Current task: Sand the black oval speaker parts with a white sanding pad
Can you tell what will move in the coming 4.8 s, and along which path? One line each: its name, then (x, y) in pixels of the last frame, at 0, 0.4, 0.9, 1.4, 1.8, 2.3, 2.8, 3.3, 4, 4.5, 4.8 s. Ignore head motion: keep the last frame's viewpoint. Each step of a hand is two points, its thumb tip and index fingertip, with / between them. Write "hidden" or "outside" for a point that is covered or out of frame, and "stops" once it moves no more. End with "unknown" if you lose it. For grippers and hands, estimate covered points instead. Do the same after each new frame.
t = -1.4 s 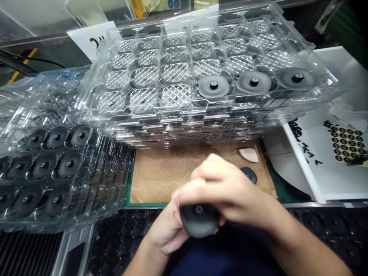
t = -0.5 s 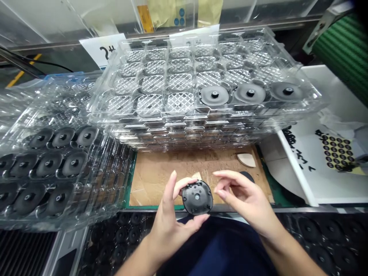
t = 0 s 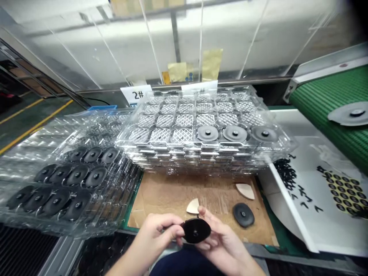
black oval speaker part: (195, 231) (176, 129) (183, 134) stops
black oval speaker part: (352, 114) (352, 114) (314, 168) (261, 241) (203, 219) (168, 205) (171, 202) (177, 211) (173, 197) (174, 194) (175, 206)
white wedge-shaped sanding pad: (193, 206) (193, 206) (193, 206) (193, 206) (193, 206) (191, 209) (170, 206) (186, 202) (200, 207) (202, 198) (184, 209)
left hand: (183, 227)/(187, 240) (172, 121)/(173, 127) (178, 199)/(186, 192) (199, 274)/(197, 250) (208, 265)/(231, 269) (156, 203)/(165, 194) (167, 203)/(174, 192) (167, 210)/(175, 192) (167, 197)/(168, 184) (168, 198)/(168, 184) (176, 209)/(170, 190)
right hand: (206, 216)/(198, 210) (237, 216)/(233, 222) (310, 133)/(316, 110) (277, 272)/(245, 219) (213, 240)/(193, 236) (193, 210)/(191, 202) (170, 204)/(163, 201) (191, 210)/(183, 203) (203, 203)/(198, 199) (201, 195)/(198, 192) (185, 205)/(178, 205)

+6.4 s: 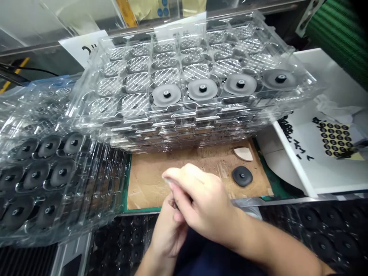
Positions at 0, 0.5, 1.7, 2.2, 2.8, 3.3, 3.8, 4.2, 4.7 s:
black oval speaker part: (174, 203) (181, 217) hidden hidden (175, 197) (173, 195) (176, 202) (175, 210) (167, 219)
white wedge-shaped sanding pad: (168, 181) (176, 206) hidden (190, 191) (191, 168) (174, 182) (181, 218) (182, 199) (195, 191)
left hand: (183, 204)/(184, 179) (177, 216)/(190, 184) unknown
right hand: (178, 190)/(166, 188) (192, 199)/(177, 205) (190, 207)/(178, 217) (190, 199)/(173, 204) (192, 174)/(182, 174) (184, 186)/(172, 170) (185, 218)/(166, 217) (195, 201)/(177, 201) (200, 186)/(192, 181)

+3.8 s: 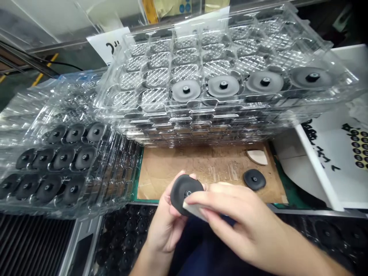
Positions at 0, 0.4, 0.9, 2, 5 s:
black oval speaker part: (187, 194) (187, 201) (179, 209) (214, 228) hidden
white wedge-shaped sanding pad: (195, 209) (197, 189) (203, 187) (206, 181) (206, 181)
left hand: (185, 201)/(183, 175) (177, 206)/(182, 176) (161, 210)/(179, 182) (222, 261)/(217, 201) (211, 214)/(220, 185)
right hand: (198, 209)/(179, 206) (210, 194)/(190, 192) (209, 183)/(200, 177) (227, 242)/(217, 222) (216, 237)/(216, 186)

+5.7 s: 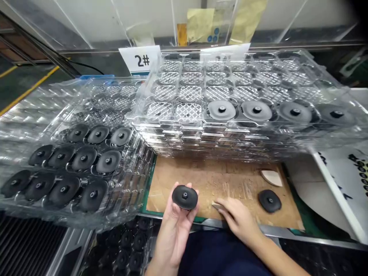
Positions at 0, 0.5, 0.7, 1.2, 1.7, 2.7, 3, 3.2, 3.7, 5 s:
black oval speaker part: (185, 197) (219, 213) (229, 211) (240, 206) (218, 191) (222, 208) (223, 204) (215, 198) (224, 213) hidden
white wedge-shaped sanding pad: (218, 205) (213, 190) (244, 228) (269, 214) (233, 200) (242, 231) (239, 215) (256, 198) (240, 212) hidden
left hand: (174, 200)/(177, 184) (219, 212)/(215, 192) (229, 219)/(222, 188) (246, 213)/(228, 183) (212, 194)/(205, 177) (229, 225)/(204, 189) (229, 226)/(205, 188) (220, 214)/(200, 183) (233, 216)/(218, 187) unknown
right hand: (221, 206)/(215, 204) (222, 203)/(207, 198) (246, 226)/(231, 222) (277, 224)/(258, 210) (231, 205)/(226, 193) (247, 236)/(231, 224) (246, 224)/(233, 214) (260, 189)/(240, 191) (253, 219)/(240, 207) (256, 216)/(234, 218)

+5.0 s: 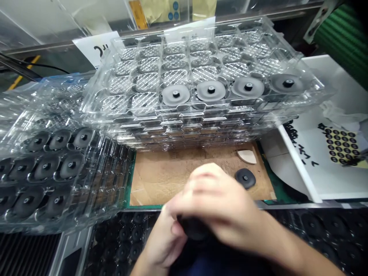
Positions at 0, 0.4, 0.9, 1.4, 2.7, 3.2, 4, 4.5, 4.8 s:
black oval speaker part: hidden (175, 187) (180, 186) (181, 194) hidden (184, 229) (174, 195) (180, 202) (185, 199)
white wedge-shaped sanding pad: hidden (203, 192) (196, 173) (190, 209) (169, 220) (186, 201) (197, 189) (170, 187) (199, 192)
right hand: (191, 198)/(174, 204) (203, 189)/(199, 189) (197, 179)/(189, 170) (184, 200)/(171, 197) (202, 209)/(178, 212) (186, 203)/(171, 209) (196, 184)/(190, 183) (177, 195)/(165, 192) (202, 194)/(188, 193)

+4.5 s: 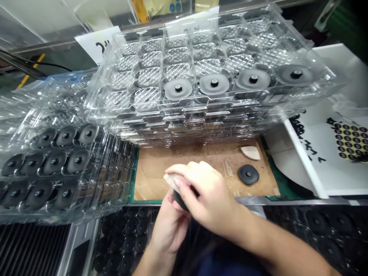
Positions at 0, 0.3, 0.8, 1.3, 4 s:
black oval speaker part: (183, 197) (188, 194) (193, 208) (188, 211) hidden
white wedge-shaped sanding pad: (173, 182) (201, 187) (183, 177) (195, 164) hidden
left hand: (182, 194)/(182, 175) (182, 200)/(184, 175) (193, 201)/(201, 192) (176, 211)/(185, 173) (166, 230)/(169, 220)
right hand: (180, 190)/(168, 187) (205, 189)/(191, 188) (194, 172)/(179, 175) (206, 171)/(199, 169) (163, 250)/(162, 250)

